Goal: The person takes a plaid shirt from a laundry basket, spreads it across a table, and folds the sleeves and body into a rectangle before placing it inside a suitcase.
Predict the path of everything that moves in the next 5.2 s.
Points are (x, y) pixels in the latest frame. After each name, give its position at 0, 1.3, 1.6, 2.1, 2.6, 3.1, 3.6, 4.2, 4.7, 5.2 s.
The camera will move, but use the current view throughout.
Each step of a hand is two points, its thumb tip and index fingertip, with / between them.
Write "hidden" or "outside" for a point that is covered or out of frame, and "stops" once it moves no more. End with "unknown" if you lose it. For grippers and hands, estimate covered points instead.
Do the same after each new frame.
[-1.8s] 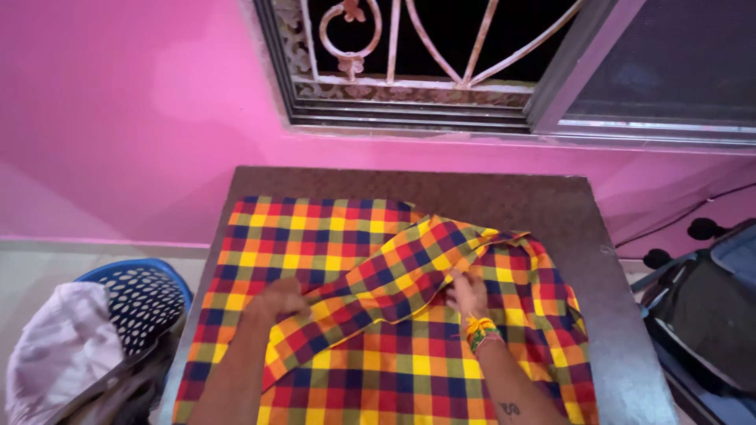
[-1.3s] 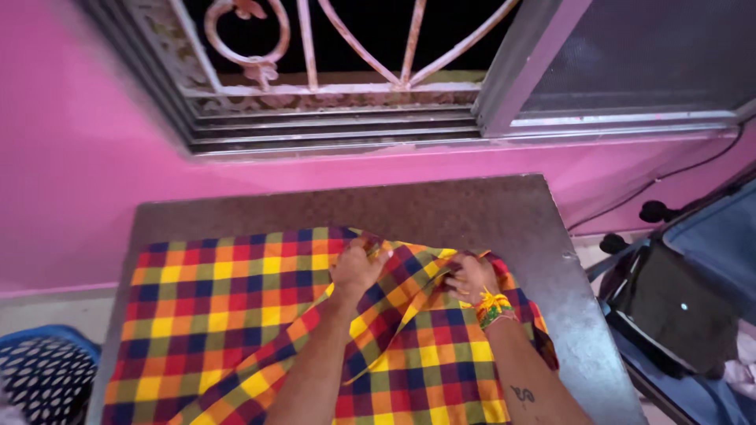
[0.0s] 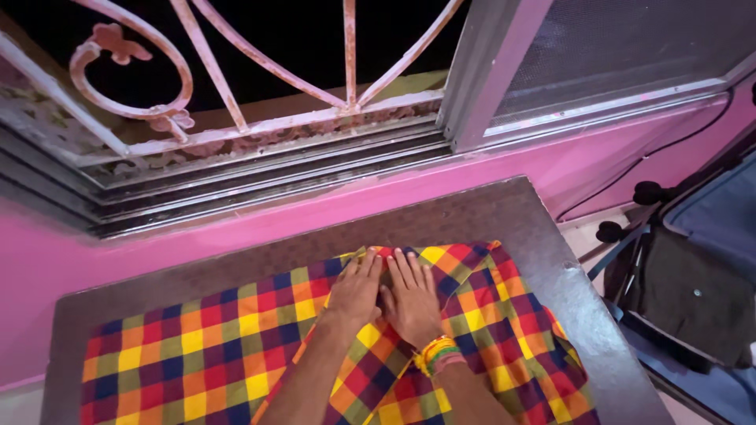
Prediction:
red, yellow and navy plaid shirt: (343, 396) (348, 423) outside (346, 424) (338, 391) (338, 392) (323, 397) outside outside outside
left hand: (376, 312)/(377, 257) (291, 411)/(271, 385) outside outside (332, 422)/(316, 361) (329, 421)/(305, 356) (319, 414)/(320, 373) outside outside outside
right hand: (383, 289)/(390, 253) (312, 416)/(307, 376) (341, 401)/(340, 359) (351, 380)/(360, 338) (373, 353)/(378, 303) (383, 381)/(392, 339) (444, 408)/(444, 362) outside/(505, 423) outside outside

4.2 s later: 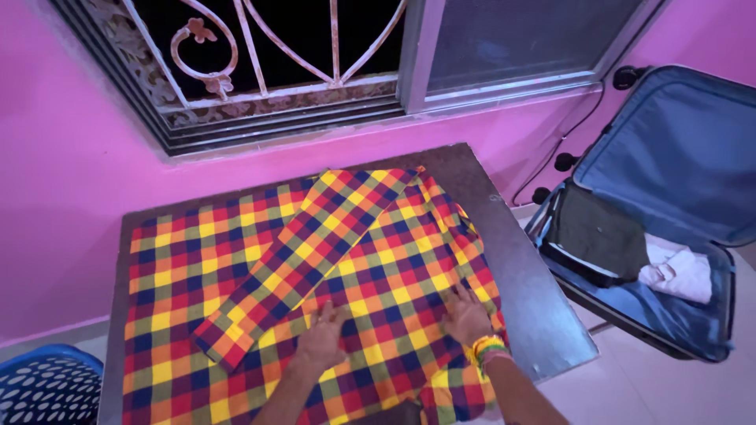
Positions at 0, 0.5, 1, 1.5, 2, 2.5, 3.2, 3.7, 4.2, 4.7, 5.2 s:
red, yellow and navy plaid shirt: (313, 301) (308, 305) (309, 302) (304, 311) (313, 308) (322, 302) (327, 315) (326, 316) (317, 307) (317, 286) (319, 281)
left hand: (345, 360)/(346, 310) (334, 364)/(334, 331) (403, 396)/(401, 347) (480, 387)/(472, 357) (461, 345)/(440, 331) (432, 337)/(422, 332) (442, 324)/(413, 333) (374, 279)/(366, 311) (333, 248)/(318, 232) (272, 227)/(259, 227) (249, 232)/(239, 241)
right hand: (442, 314)/(441, 287) (460, 334)/(463, 316) (488, 355)/(504, 356) (494, 347)/(490, 344) (478, 381)/(473, 380) (455, 371)/(442, 349) (445, 312)/(446, 317) (410, 344)/(409, 325) (362, 243)/(363, 245) (362, 245)/(356, 237) (373, 269)/(379, 264)

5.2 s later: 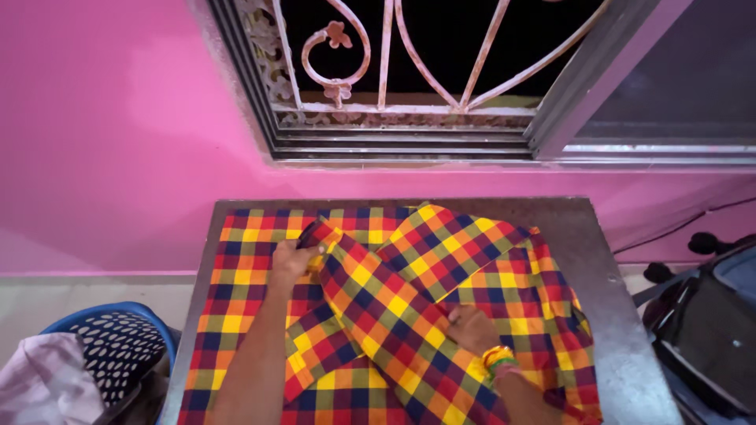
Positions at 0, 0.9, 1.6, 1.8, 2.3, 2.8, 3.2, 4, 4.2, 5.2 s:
red, yellow and navy plaid shirt: (384, 321) (378, 316) (379, 319) (383, 318) (374, 319) (371, 329) (372, 333) (379, 351) (389, 356) (395, 324)
left hand: (321, 249)/(309, 255) (339, 292)/(343, 260) (295, 251)/(292, 246) (288, 255)/(273, 251) (416, 358)/(405, 315) (423, 384)/(398, 341) (443, 423)/(432, 413) outside outside (378, 359)/(374, 350)
right hand: (447, 325)/(453, 318) (436, 318)/(446, 291) (450, 323)/(457, 313) (454, 324)/(462, 312) (469, 337)/(478, 317) (553, 374)/(553, 372) (563, 380)/(551, 374) outside/(516, 412) outside/(531, 411) (544, 364)/(539, 355)

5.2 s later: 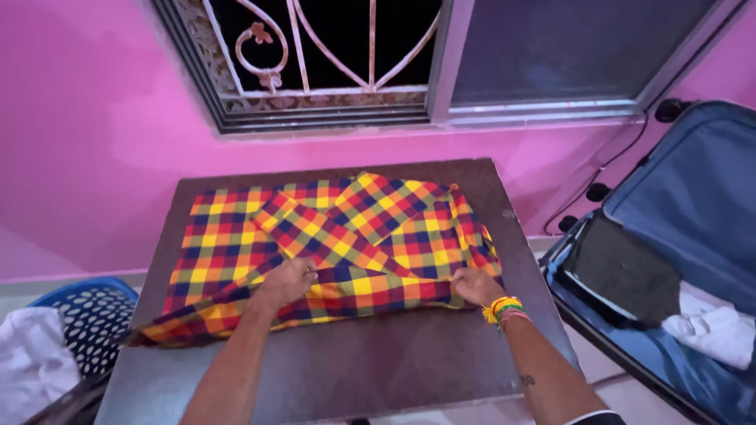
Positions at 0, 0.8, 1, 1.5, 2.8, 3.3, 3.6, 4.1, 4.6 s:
red, yellow and navy plaid shirt: (333, 254) (336, 256) (338, 253) (346, 253) (352, 246) (353, 244) (348, 244) (347, 252) (344, 255)
left hand: (315, 273)/(314, 270) (393, 300)/(396, 274) (389, 300)/(397, 274) (392, 316)/(391, 280) (260, 280)/(263, 265) (204, 271)/(202, 255) (296, 307)/(305, 276) (277, 314)/(296, 278) (356, 295)/(359, 270)
right hand: (457, 282)/(455, 278) (404, 281)/(409, 269) (420, 285)/(430, 265) (417, 282)/(430, 258) (339, 285)/(350, 256) (335, 288)/(354, 257) (306, 283)/(310, 254) (374, 288)/(389, 261) (358, 290)/(363, 262)

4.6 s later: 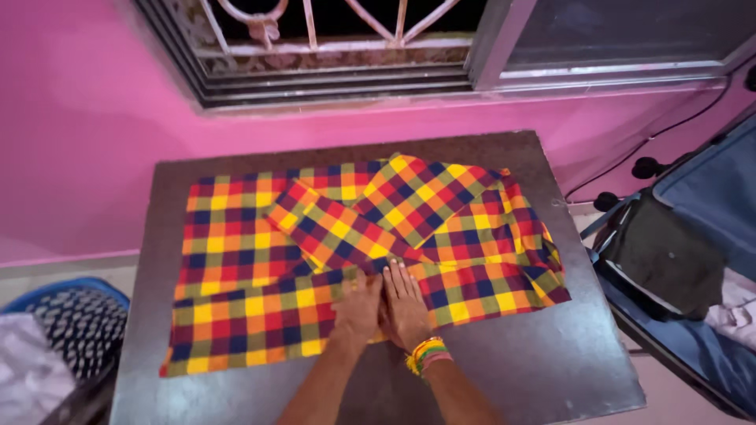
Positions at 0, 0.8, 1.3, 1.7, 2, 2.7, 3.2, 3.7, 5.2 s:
red, yellow and navy plaid shirt: (364, 257) (364, 250) (368, 246) (378, 249) (370, 250) (363, 253) (358, 266) (355, 259) (362, 271)
left hand: (378, 303)/(381, 273) (397, 305)/(397, 267) (309, 312)/(317, 268) (340, 315)/(341, 280) (269, 320)/(277, 281) (292, 310)/(296, 274) (292, 295)/(290, 270) (316, 232)/(315, 220) (337, 228)/(345, 218)
right hand: (383, 301)/(388, 268) (419, 299)/(423, 258) (419, 298)/(426, 260) (343, 311)/(333, 271) (333, 320)/(328, 272) (329, 321)/(335, 271) (413, 303)/(411, 270) (453, 219)/(455, 205) (470, 218)/(460, 210)

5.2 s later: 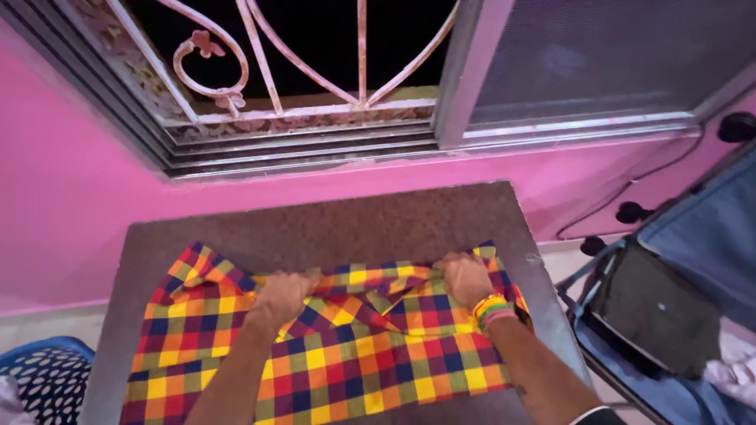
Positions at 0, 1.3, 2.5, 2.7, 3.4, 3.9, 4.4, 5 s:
red, yellow and navy plaid shirt: (331, 336) (338, 356) (347, 358) (345, 354) (317, 340) (322, 333) (314, 337) (309, 342)
left hand: (305, 289)/(315, 277) (367, 344)/(372, 290) (318, 385)/(308, 337) (291, 369)/(282, 326) (162, 349)/(154, 325) (170, 324)/(151, 328) (139, 330)/(139, 337) (135, 373)/(123, 355)
right hand: (446, 276)/(436, 266) (429, 312)/(437, 282) (349, 360)/(352, 319) (330, 385)/(324, 332) (297, 352)/(289, 312) (277, 356)/(274, 323) (276, 333)/(275, 320) (271, 365)/(273, 355)

